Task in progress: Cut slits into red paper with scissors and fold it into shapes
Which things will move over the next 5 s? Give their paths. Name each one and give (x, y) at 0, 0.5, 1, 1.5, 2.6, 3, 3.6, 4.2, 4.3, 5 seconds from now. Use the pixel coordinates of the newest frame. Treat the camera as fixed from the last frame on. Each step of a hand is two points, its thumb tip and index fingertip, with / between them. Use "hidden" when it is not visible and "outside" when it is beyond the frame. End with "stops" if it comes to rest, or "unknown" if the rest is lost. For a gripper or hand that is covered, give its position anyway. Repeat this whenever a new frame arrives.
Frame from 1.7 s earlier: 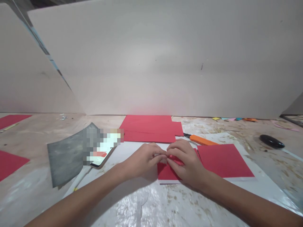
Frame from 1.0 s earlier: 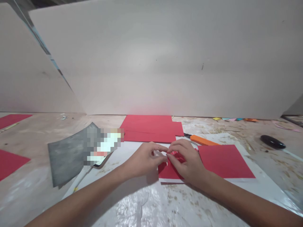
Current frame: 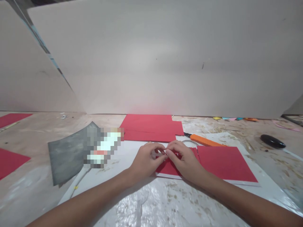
left hand: (166, 155)/(166, 154) (166, 154)/(166, 158) (166, 155)/(166, 159) (165, 153)/(165, 163) (164, 156)/(165, 156) (165, 157)/(166, 156) (163, 156)/(166, 157) (164, 157)/(163, 154) stops
right hand: (167, 150)/(167, 157) (167, 151)/(167, 161) (170, 159)/(167, 157) (170, 156)/(168, 157) (168, 153)/(165, 158) (168, 154)/(166, 156) (170, 153)/(167, 154) (169, 151)/(164, 156) (168, 151)/(164, 156) (166, 151)/(160, 157)

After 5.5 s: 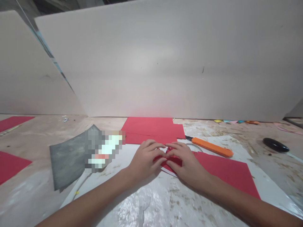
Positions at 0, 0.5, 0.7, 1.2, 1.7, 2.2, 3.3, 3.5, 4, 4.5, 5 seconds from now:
left hand: (164, 157)/(167, 159) (166, 158)/(169, 161) (166, 159)/(169, 161) (162, 161)/(168, 156) (165, 165)/(166, 164) (164, 164)/(164, 163) (164, 155)/(171, 159) (162, 158)/(169, 161) (162, 157)/(172, 160) (163, 165)/(171, 166) (163, 165)/(171, 161)
right hand: (168, 160)/(165, 160) (170, 160)/(166, 160) (170, 160)/(165, 160) (172, 159)/(169, 145) (171, 158)/(167, 157) (172, 156)/(167, 158) unknown

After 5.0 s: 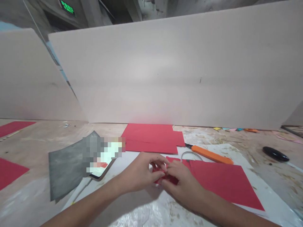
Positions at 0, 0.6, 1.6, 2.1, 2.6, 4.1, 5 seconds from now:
red paper sheet with slits and a white edge: (203, 178) (203, 174) (204, 176) (203, 169) (203, 171) (205, 178) (205, 183)
left hand: (163, 174)/(171, 170) (165, 165)/(172, 155) (165, 163)/(166, 165) (165, 160)/(163, 164) (168, 167)/(167, 168) (165, 169)/(167, 173) (166, 180)/(169, 180)
right hand: (162, 178)/(162, 184) (166, 168)/(165, 168) (168, 164)/(168, 169) (168, 160)/(167, 165) (172, 167)/(167, 167) (170, 168)/(168, 171) (170, 175)/(170, 166)

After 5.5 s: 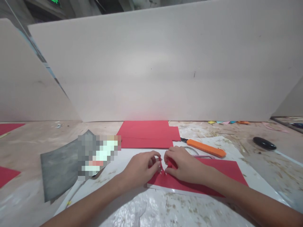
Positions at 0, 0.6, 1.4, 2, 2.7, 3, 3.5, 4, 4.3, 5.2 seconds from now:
left hand: (158, 162)/(161, 161) (163, 159)/(163, 160) (160, 163)/(160, 161) (161, 165)/(161, 164) (161, 161)/(161, 160) (160, 161)/(162, 163) (161, 165)/(161, 166) (161, 164)/(161, 166) (162, 164)/(162, 166) (161, 162)/(162, 168)
right hand: (169, 168)/(169, 166) (171, 163)/(169, 162) (163, 166)/(162, 161) (166, 166)/(163, 170) (163, 164)/(163, 166) (162, 163)/(162, 167) (164, 164)/(162, 166) (163, 164)/(163, 166) stops

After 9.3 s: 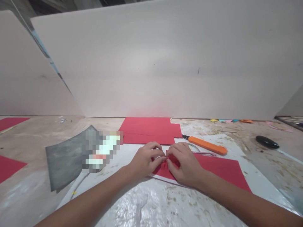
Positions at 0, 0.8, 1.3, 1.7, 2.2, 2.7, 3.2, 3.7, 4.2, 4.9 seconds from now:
red paper sheet with slits and a white edge: (196, 172) (196, 171) (196, 171) (197, 171) (196, 171) (196, 172) (191, 176) (193, 176) stops
left hand: (164, 157)/(167, 160) (162, 159)/(165, 164) (163, 157)/(165, 164) (163, 164)/(165, 165) (163, 167)/(164, 171) (165, 159)/(166, 156) (166, 161)/(166, 161) (168, 161)/(166, 162) (166, 159)/(167, 159) (166, 157)/(167, 166)
right hand: (170, 160)/(169, 160) (169, 162)/(169, 163) (169, 158)/(169, 164) (169, 161)/(169, 167) (172, 154)/(171, 153) (168, 160)/(168, 163) (166, 166)/(171, 172) (168, 163)/(167, 163) (169, 159)/(168, 163) (171, 158)/(170, 160)

